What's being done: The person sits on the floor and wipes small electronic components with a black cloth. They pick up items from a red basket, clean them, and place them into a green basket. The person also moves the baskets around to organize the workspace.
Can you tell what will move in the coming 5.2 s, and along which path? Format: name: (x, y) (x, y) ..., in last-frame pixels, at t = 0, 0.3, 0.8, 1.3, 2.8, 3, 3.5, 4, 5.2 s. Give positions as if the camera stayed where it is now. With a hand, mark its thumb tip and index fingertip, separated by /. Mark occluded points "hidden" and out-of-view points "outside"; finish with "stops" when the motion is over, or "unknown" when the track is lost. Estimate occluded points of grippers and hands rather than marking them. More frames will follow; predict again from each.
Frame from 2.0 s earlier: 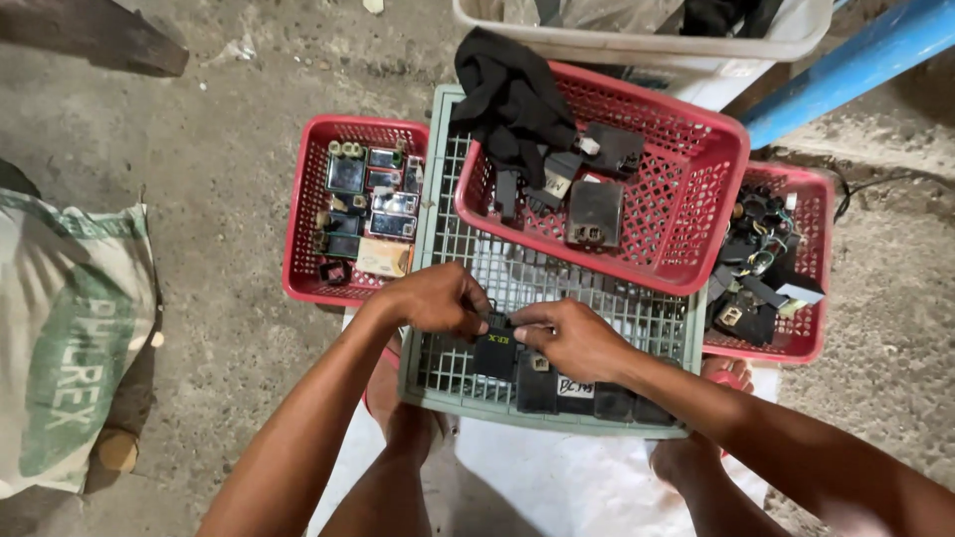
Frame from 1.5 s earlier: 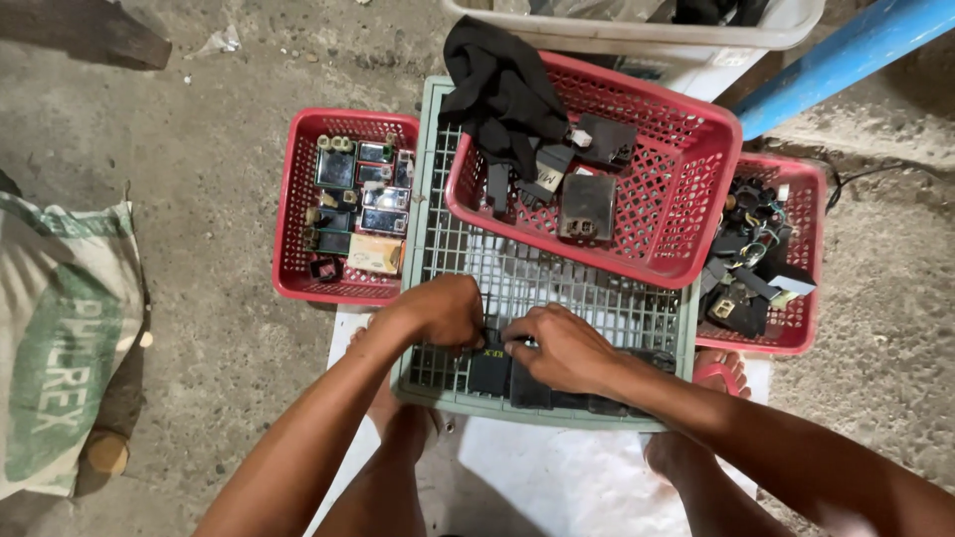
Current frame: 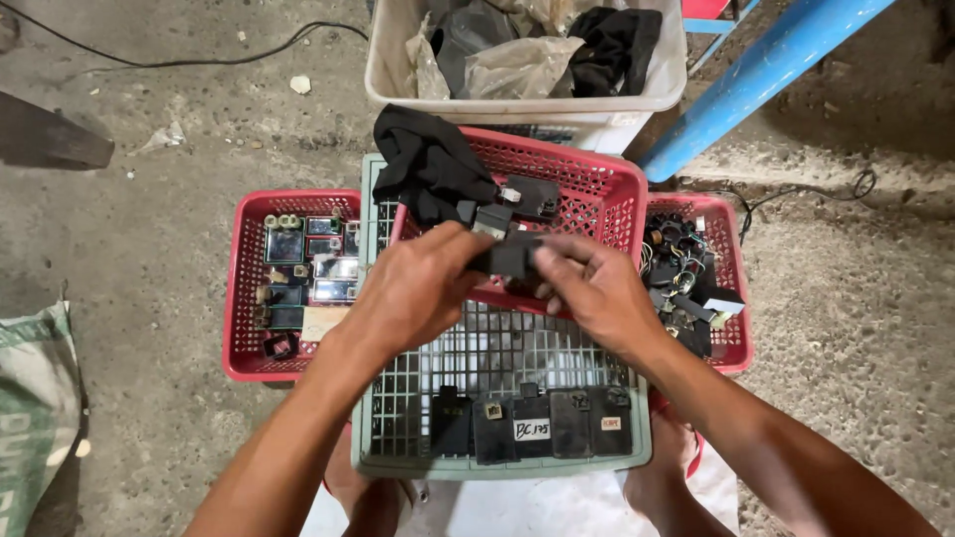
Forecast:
small plain black module: (510, 258) (503, 277) (464, 351) (453, 347) (471, 352) stops
large dusty gray module with socket: (514, 264) (514, 264) (514, 264) (514, 264) (533, 262) (530, 261) (539, 253) (550, 251) (548, 359)
left hand: (471, 277)/(488, 246) (476, 308)/(486, 227) (451, 354)/(446, 346) (443, 348)/(436, 352) (505, 289)/(500, 289) (509, 288)/(493, 289) (531, 285)/(513, 276) (540, 294)/(516, 231) (505, 380)/(499, 351)
right hand: (547, 260)/(542, 242) (533, 293)/(525, 242) (491, 351)/(478, 316) (475, 355)/(477, 320) (556, 277)/(553, 247) (545, 273)/(545, 253) (546, 259)/(559, 235) (547, 295)/(575, 254) (539, 400)/(563, 353)

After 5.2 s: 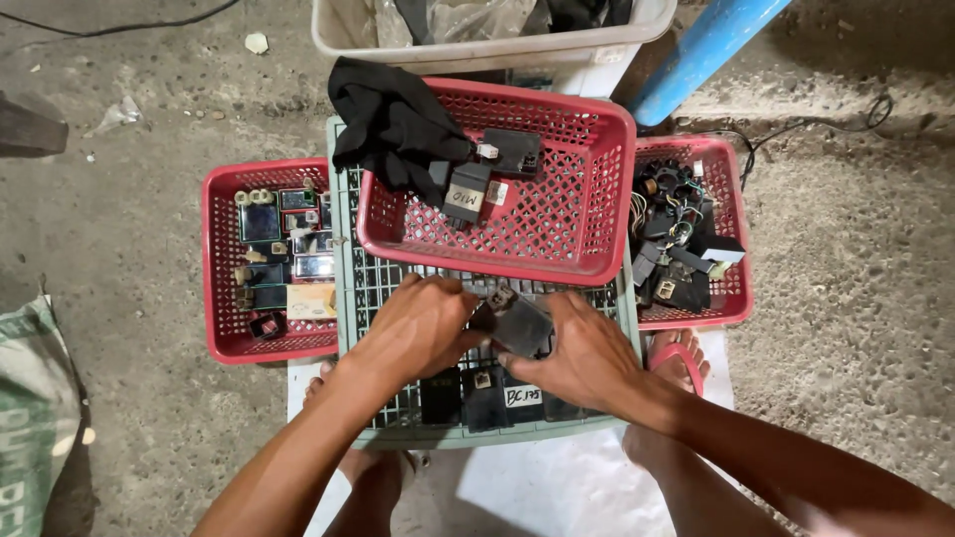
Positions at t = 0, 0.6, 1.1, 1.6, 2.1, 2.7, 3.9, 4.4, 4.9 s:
large dusty gray module with socket: (518, 322) (510, 314) (486, 327) stops
black module labeled MIO: (467, 194) (467, 194) (467, 194) (477, 186) (504, 262) (539, 340) (535, 328) stops
red plastic basket: (498, 179) (498, 179) (498, 179) (498, 179) (498, 179) (498, 179) (487, 176) (478, 179) (479, 173)
left hand: (478, 346)/(471, 316) (460, 327)/(480, 285) (481, 300)/(479, 291) (454, 192)/(449, 205) (492, 220)/(472, 282) (508, 325)/(499, 339) (491, 273)/(470, 266) (479, 238)/(474, 225) (458, 182)/(451, 145)
right hand: (513, 365)/(538, 312) (503, 354)/(533, 296) (526, 319)/(519, 296) (498, 230)/(495, 193) (538, 269)/(522, 232) (567, 350)/(551, 335) (572, 278)/(564, 296) (529, 207)/(532, 186) (523, 178)/(525, 157)

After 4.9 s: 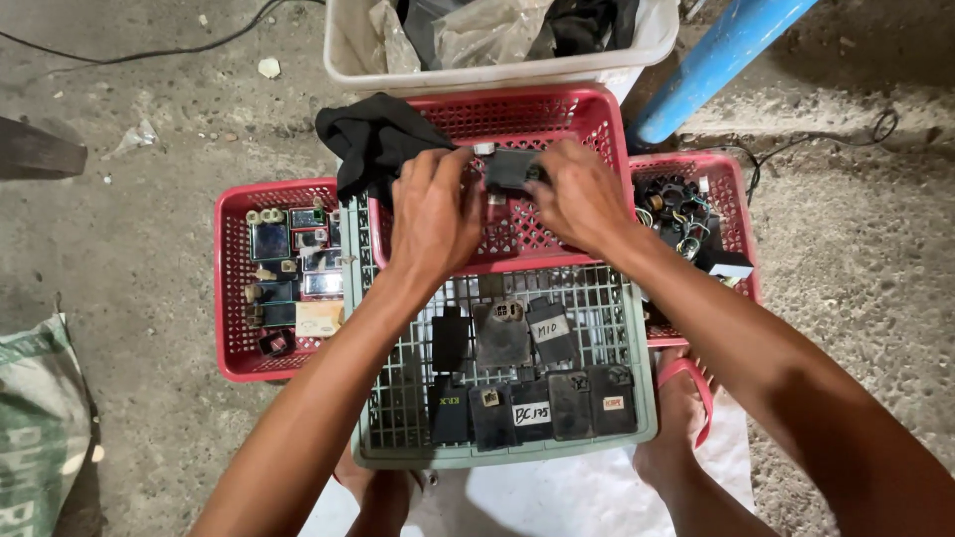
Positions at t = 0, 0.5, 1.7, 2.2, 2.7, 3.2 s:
black module with corner socket: (515, 170) (593, 318) (584, 327) stops
flat black rectangular module: hidden hidden (436, 172) (454, 179) (511, 266) (562, 292)
black cloth: (378, 140) (378, 140) (374, 147) (401, 185) (395, 214) (392, 207)
left hand: (477, 191)/(471, 156) (504, 272)/(514, 256) (359, 169)/(352, 119) (386, 211)/(391, 171) (375, 214)/(389, 197) (376, 210)/(388, 195)
right hand: (536, 188)/(538, 169) (608, 352)/(616, 331) (508, 233)/(500, 208) (484, 201)/(469, 187) (558, 279)/(548, 232) (591, 302)/(577, 279)

